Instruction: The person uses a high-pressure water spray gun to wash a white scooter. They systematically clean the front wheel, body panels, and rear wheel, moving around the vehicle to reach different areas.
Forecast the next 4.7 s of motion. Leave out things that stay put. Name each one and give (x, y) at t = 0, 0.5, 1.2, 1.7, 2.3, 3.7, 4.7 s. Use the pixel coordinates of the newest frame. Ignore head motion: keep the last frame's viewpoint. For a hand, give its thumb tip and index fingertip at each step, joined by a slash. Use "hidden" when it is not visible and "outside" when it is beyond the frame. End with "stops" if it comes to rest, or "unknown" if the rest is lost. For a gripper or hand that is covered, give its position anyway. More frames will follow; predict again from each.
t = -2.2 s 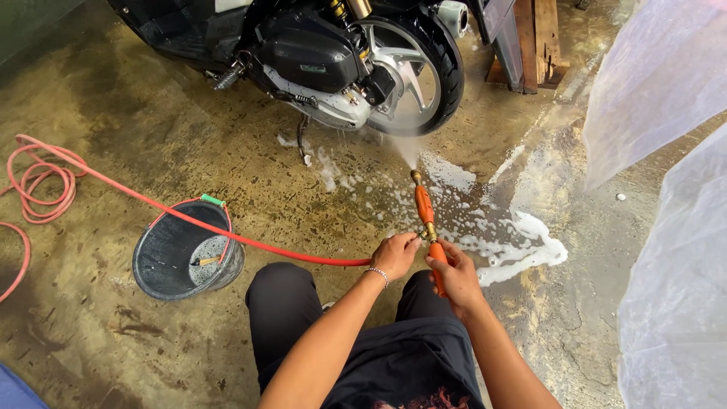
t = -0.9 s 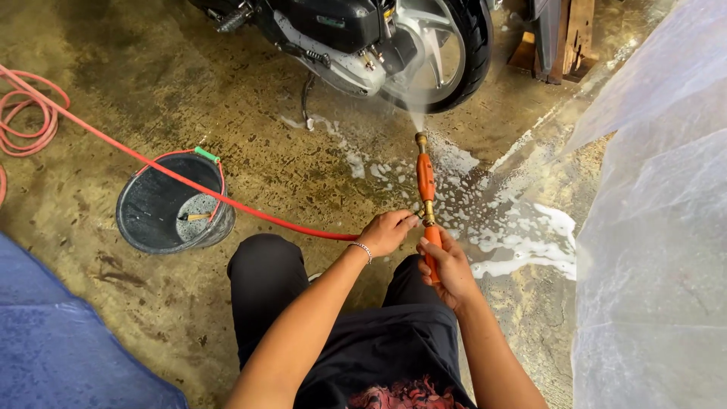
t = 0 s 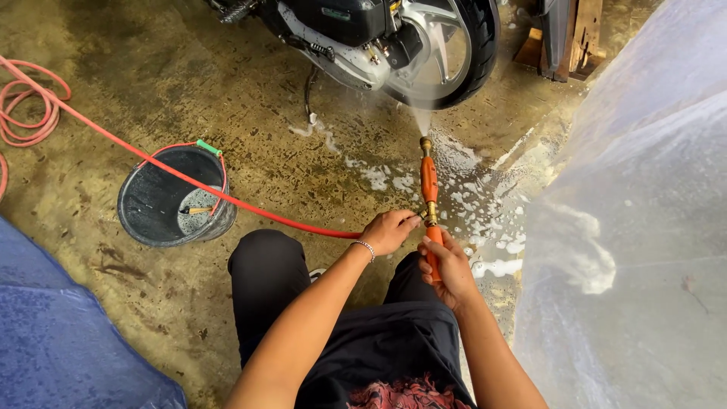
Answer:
orange spray gun: (432, 211) (433, 209) (431, 207) (436, 209) (435, 212) (439, 198) (442, 183)
left hand: (416, 220)/(417, 227) (418, 219)/(421, 225) (419, 217)/(418, 226) (424, 217)/(419, 216) (423, 222)/(418, 218) (410, 215)/(412, 213) (417, 204)/(416, 193)
right hand: (426, 237)/(429, 226) (425, 239)/(423, 233) (425, 237)/(421, 230) (430, 238)/(434, 234) (426, 248)/(435, 236) (429, 231)/(427, 220) (454, 208)/(448, 160)

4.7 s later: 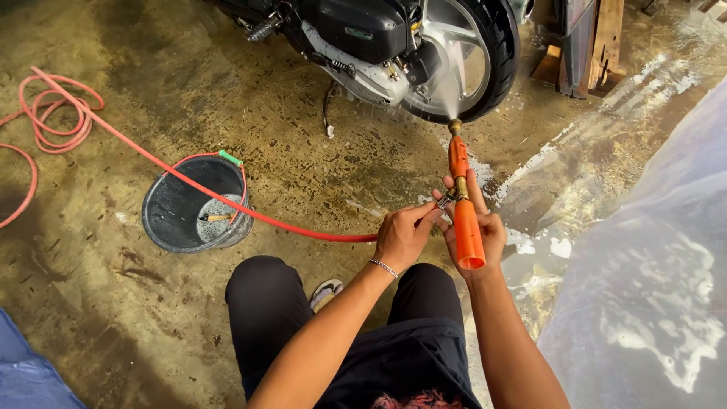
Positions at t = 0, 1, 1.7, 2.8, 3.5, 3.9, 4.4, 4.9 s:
orange spray gun: (462, 191) (521, 185) (522, 195) (520, 200) (500, 199) (485, 196) (463, 193) (445, 188)
red hose: (273, 222) (273, 221) (267, 224) (249, 230) (239, 233) (213, 227) (197, 207) (193, 202)
left hand: (436, 211)/(435, 200) (415, 246)/(413, 245) (420, 253)/(415, 254) (383, 256)/(364, 266) (363, 255)/(337, 267) (346, 249)/(318, 261) (319, 241)/(290, 243) (306, 232)/(279, 230)
right hand: (475, 217)/(469, 168) (549, 174)/(527, 162) (556, 183)/(525, 163) (525, 186)/(519, 168) (504, 190)/(504, 187) (488, 186)/(489, 183) (469, 183)/(470, 182) (448, 176)/(449, 175)

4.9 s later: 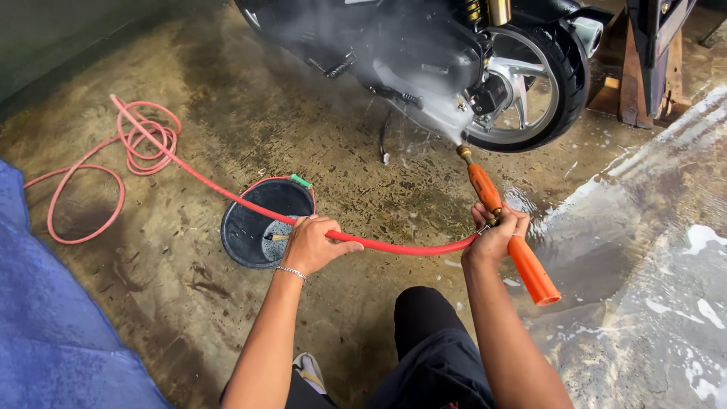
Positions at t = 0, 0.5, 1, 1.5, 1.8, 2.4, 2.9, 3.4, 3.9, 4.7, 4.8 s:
orange spray gun: (503, 219) (476, 194) (456, 176) (454, 177) (452, 174) (450, 172) (474, 188) (513, 213) (509, 204) (520, 210) (520, 208)
red hose: (261, 210) (247, 199) (246, 202) (248, 197) (246, 200) (252, 206) (268, 205) (296, 200) stops
left hand: (360, 249)/(334, 244) (342, 228)/(322, 222) (338, 222)/(321, 218) (341, 213)/(325, 214) (345, 212)/(329, 219) (345, 216)/(331, 223) (366, 219)/(352, 228) (397, 227)/(381, 232) (395, 225)/(379, 232) (398, 230)/(382, 239) (399, 230)/(383, 240)
right hand: (507, 208)/(508, 207) (479, 182)/(481, 180) (457, 164)/(459, 162) (455, 164)/(457, 162) (455, 160)/(457, 158) (450, 157)/(451, 154) (478, 175)/(479, 172) (519, 199)/(522, 197) (516, 191)/(517, 188) (527, 196)/(529, 194) (527, 194)/(529, 192)

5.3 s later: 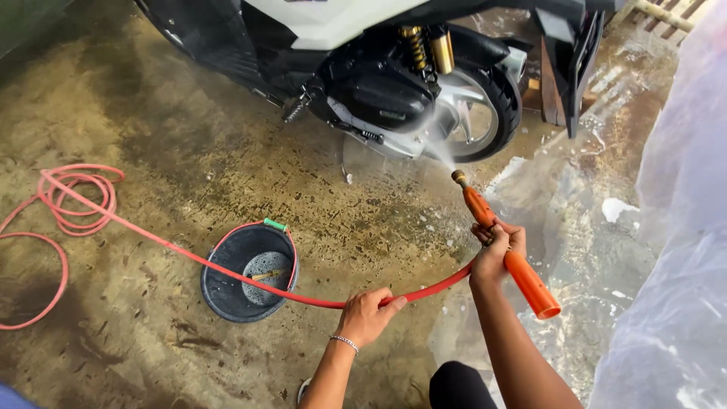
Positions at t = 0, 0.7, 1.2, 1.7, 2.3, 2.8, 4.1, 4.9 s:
orange spray gun: (499, 237) (546, 235) (571, 237) (598, 242) (600, 240) (613, 225) (629, 199) (634, 236)
red hose: (278, 292) (292, 348) (315, 388) (339, 399) (347, 408) (371, 407) (420, 376) (396, 347)
left hand: (404, 301)/(386, 310) (456, 343)/(438, 360) (504, 370)/(482, 393) (522, 383)/(499, 404) (528, 386)/(502, 401) (559, 382)/(533, 397) (615, 348)/(593, 379) (594, 300)/(595, 322)
right hand: (501, 229)/(498, 227) (541, 224)/(547, 227) (564, 219)/(566, 222) (591, 222)/(591, 226) (583, 221)/(588, 217) (603, 201)/(599, 203) (613, 177)/(616, 177) (614, 221)/(620, 225)

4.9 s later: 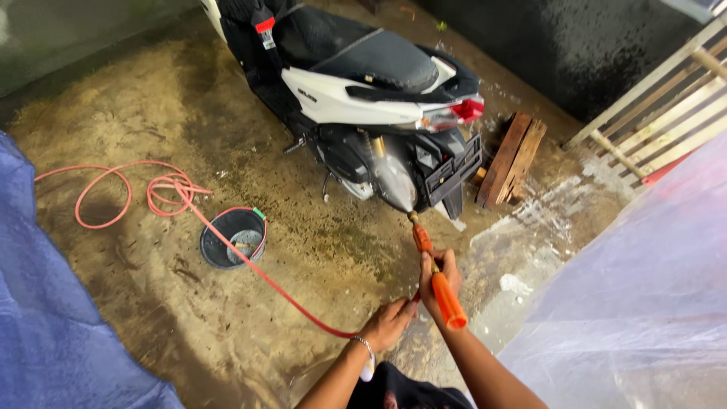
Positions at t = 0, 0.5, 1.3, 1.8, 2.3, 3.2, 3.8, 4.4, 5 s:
orange spray gun: (434, 268) (437, 270) (445, 258) (500, 234) (521, 236) (535, 223) (536, 216) (464, 222) (469, 219)
red hose: (284, 294) (282, 303) (292, 291) (301, 279) (311, 293) (321, 299) (324, 283) (316, 312) (320, 309)
left hand: (412, 305)/(412, 320) (415, 303)/(414, 322) (415, 300)/(411, 318) (404, 306)/(396, 319) (423, 324)/(413, 338) (447, 329)/(432, 345) (446, 315)/(434, 324) (430, 333)/(423, 342) (434, 326)/(422, 336)
right hand: (426, 256)/(430, 260) (424, 257)/(431, 258) (431, 251)/(438, 250) (488, 227)/(489, 221) (513, 226)/(512, 227) (523, 212)/(524, 211) (521, 204)/(522, 205) (450, 216)/(450, 215) (453, 214)/(455, 213)

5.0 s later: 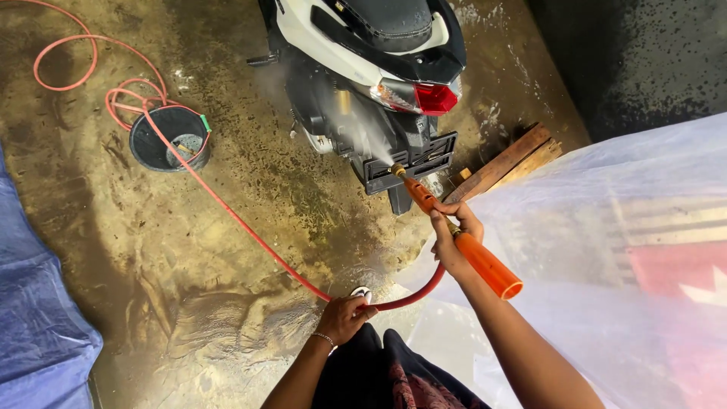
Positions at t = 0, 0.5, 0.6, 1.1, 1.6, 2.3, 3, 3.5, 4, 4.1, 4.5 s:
orange spray gun: (450, 225) (530, 226) (543, 230) (569, 233) (578, 206) (604, 168) (596, 139) (618, 97) (601, 56) (593, 60) (584, 69)
red hose: (273, 254) (295, 241) (299, 232) (314, 234) (329, 227) (381, 234) (381, 225) (394, 190) (480, 176) (490, 177) (504, 167)
left hand: (377, 310)/(363, 313) (410, 304)/(392, 305) (420, 305)/(402, 305) (440, 307)/(418, 311) (461, 294)/(442, 299) (515, 280)/(495, 290) (521, 265)/(508, 272) (532, 221)/(514, 233) (582, 154)/(575, 171) (583, 149)/(578, 163) (592, 133)/(589, 151)
right hand: (435, 214)/(438, 213) (511, 212)/(510, 208) (524, 215)/(523, 210) (554, 218)/(552, 211) (568, 197)/(558, 188) (595, 163)/(587, 156) (585, 135)/(586, 135) (606, 93)/(609, 94) (585, 54)/(588, 52) (579, 57)/(581, 56) (570, 66)/(570, 66)

